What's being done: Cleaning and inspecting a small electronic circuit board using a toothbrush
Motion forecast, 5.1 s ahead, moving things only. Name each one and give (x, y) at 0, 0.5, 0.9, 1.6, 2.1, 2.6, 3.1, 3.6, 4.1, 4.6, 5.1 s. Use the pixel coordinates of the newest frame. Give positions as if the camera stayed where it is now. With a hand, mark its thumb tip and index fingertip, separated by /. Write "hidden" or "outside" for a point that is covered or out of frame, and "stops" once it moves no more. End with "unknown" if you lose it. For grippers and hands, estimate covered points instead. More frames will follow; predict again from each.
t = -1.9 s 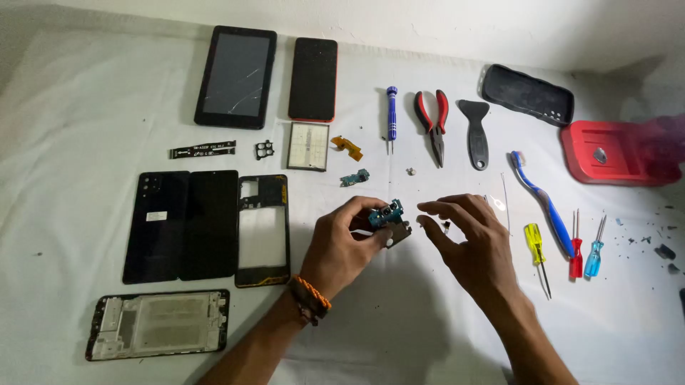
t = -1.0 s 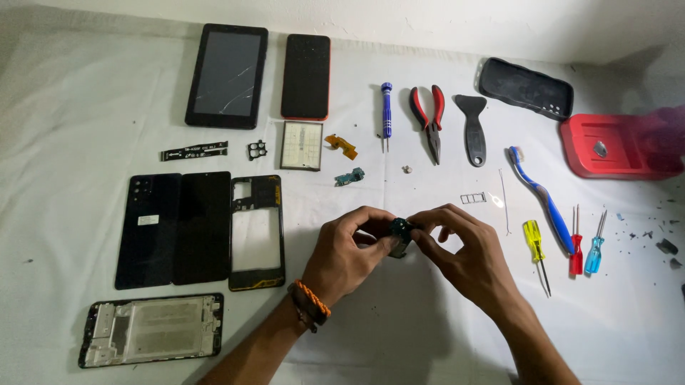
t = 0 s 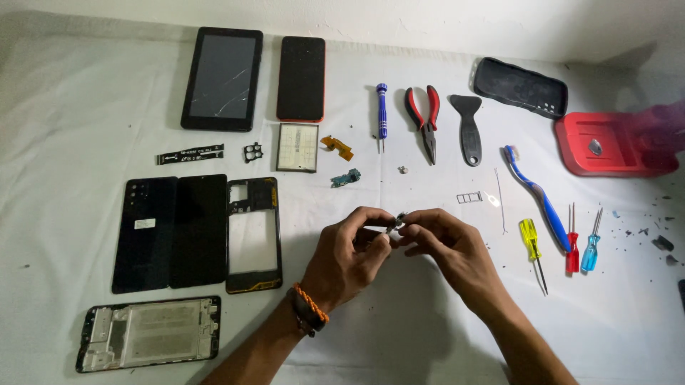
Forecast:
small green circuit board: (392, 229) (388, 233) (385, 228) (378, 226) (349, 199) (348, 194) stops
silver camera module with flex tab: hidden hidden hidden (403, 229) (416, 207) (387, 206) (383, 196) stops
tiny black camera module: hidden hidden hidden hidden (399, 223) (399, 223) (399, 223) (402, 219) (403, 193) stops
left hand: (383, 240)/(390, 224) (393, 239)/(396, 237) (384, 230)/(389, 235) (378, 229)/(383, 236) (352, 201)/(356, 203) stops
right hand: (407, 226)/(400, 217) (405, 233)/(409, 225) (406, 233)/(407, 228) (406, 239)/(403, 225) (418, 214)/(417, 206) (393, 213)/(395, 214) (407, 215)/(411, 211) (403, 226)/(406, 218) (413, 197)/(413, 187) (415, 222)/(419, 213) (421, 218)/(420, 214)

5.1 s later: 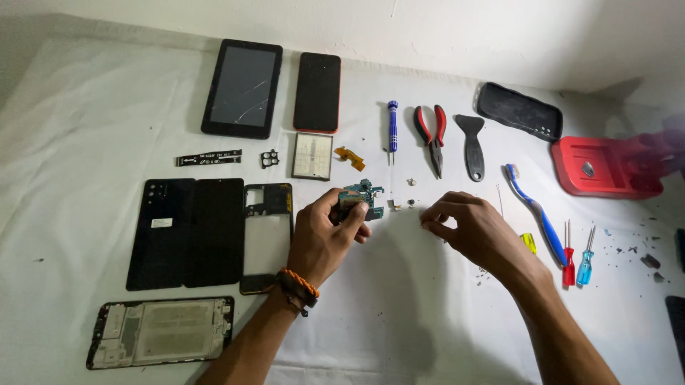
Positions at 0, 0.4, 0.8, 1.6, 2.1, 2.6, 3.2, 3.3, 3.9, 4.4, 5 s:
small green circuit board: (361, 201) (367, 208) (385, 222) (387, 226) (384, 225) (382, 227) (383, 231) (383, 232) (366, 214) (353, 199) (382, 216)
tiny black camera module with connector: (423, 224) (421, 195) (423, 197) (427, 202) stops
small silver camera module: hidden hidden hidden hidden hidden (401, 218) (399, 220) (400, 221) (423, 203) (383, 206) (381, 207)
left hand: (364, 207)/(366, 212) (369, 211)/(372, 214) (392, 225)/(395, 228) (393, 227)/(394, 232) (390, 226)/(392, 228) (390, 227)/(387, 229) (391, 234)/(387, 227) (394, 237)/(386, 228) (373, 214)/(370, 217) (360, 200)/(359, 202) (384, 218)/(381, 210)
right hand: (426, 228)/(425, 225) (422, 204)/(420, 192) (409, 220)/(414, 199) (407, 223)/(414, 216) (400, 224)/(412, 217) (407, 228)/(409, 216) (401, 226)/(406, 223) (401, 228)/(408, 225) (426, 208)/(433, 203) (384, 207)/(383, 203) (403, 220)/(400, 205)

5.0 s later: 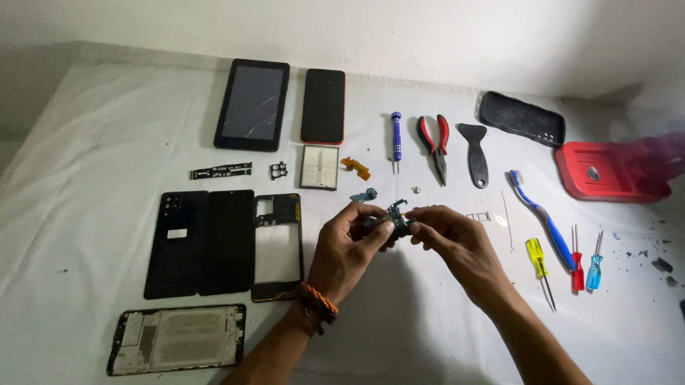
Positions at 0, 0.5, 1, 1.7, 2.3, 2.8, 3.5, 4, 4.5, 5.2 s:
small green circuit board: (390, 221) (417, 253) (420, 258) (411, 269) (416, 264) (406, 245) (408, 239) (406, 242) (414, 259) (414, 257)
left hand: (392, 224)/(389, 215) (400, 238)/(400, 238) (402, 253)/(403, 249) (370, 228)/(376, 227) (395, 255)/(398, 239) (400, 247)/(398, 217) (400, 240)/(400, 218) (403, 247)/(402, 222) (412, 263)/(414, 240) (411, 262)/(412, 241)
right hand: (410, 225)/(407, 211) (424, 237)/(420, 220) (421, 246)/(414, 225) (418, 260)/(402, 251) (425, 280)/(416, 244) (422, 250)/(421, 252) (424, 253)/(419, 268) (421, 257)/(414, 274) (427, 250)/(421, 262) (422, 259)/(424, 262)

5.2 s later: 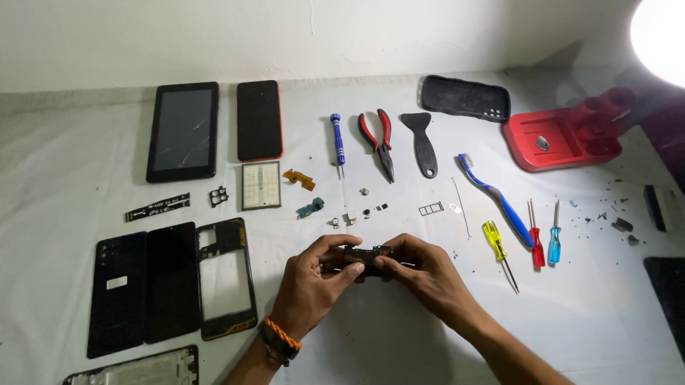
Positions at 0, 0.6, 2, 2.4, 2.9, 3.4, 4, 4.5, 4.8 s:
blue toothbrush: (499, 199) (499, 199) (428, 254) (432, 243) (429, 249) (426, 258) (428, 250) stops
left hand: (363, 267)/(362, 244) (361, 262)/(360, 241) (357, 256)/(354, 231) (360, 259)/(357, 235) (359, 259)/(358, 235) (361, 260)/(359, 238) stops
right hand: (376, 260)/(380, 262) (401, 231)/(394, 226) (430, 260)/(428, 259) (434, 249)/(430, 245) (431, 253)/(429, 253) (431, 261)/(429, 262) (432, 252)/(430, 253) (433, 261)/(426, 261) (430, 256)/(425, 256)

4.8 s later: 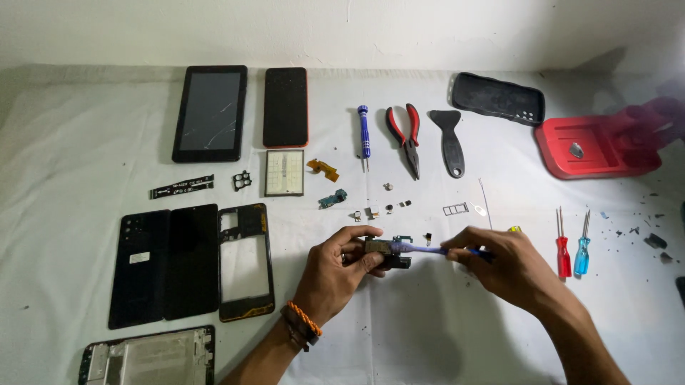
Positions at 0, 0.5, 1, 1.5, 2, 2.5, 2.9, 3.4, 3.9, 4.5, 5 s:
right hand: (453, 256)/(447, 256) (455, 262)/(449, 262) (452, 262)/(451, 265) (452, 262)/(445, 261) (457, 255)/(452, 254) (466, 251)/(460, 250) (465, 251)/(461, 252) (456, 249)/(454, 255) (451, 260)/(447, 262) (458, 261)/(455, 262) (464, 261)/(460, 261)

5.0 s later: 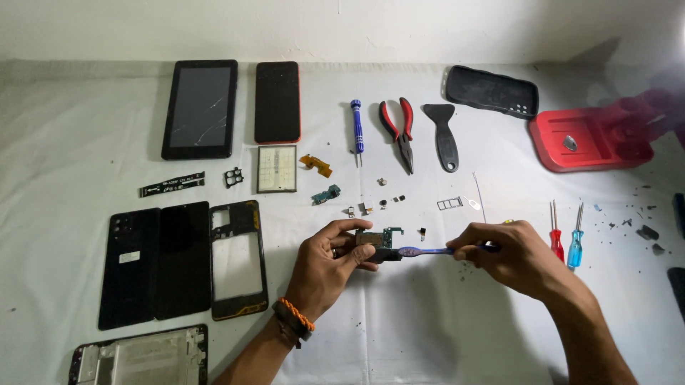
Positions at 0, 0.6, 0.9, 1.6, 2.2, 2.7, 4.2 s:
blue toothbrush: (453, 250) (448, 247) (440, 240) (437, 254) (441, 243) (439, 246) (453, 243)
right hand: (458, 253)/(454, 254) (453, 251)/(449, 252) (444, 243)/(441, 247) (443, 256)/(438, 258) (448, 246)/(444, 248) (451, 249)/(446, 253) (460, 246)/(456, 250)

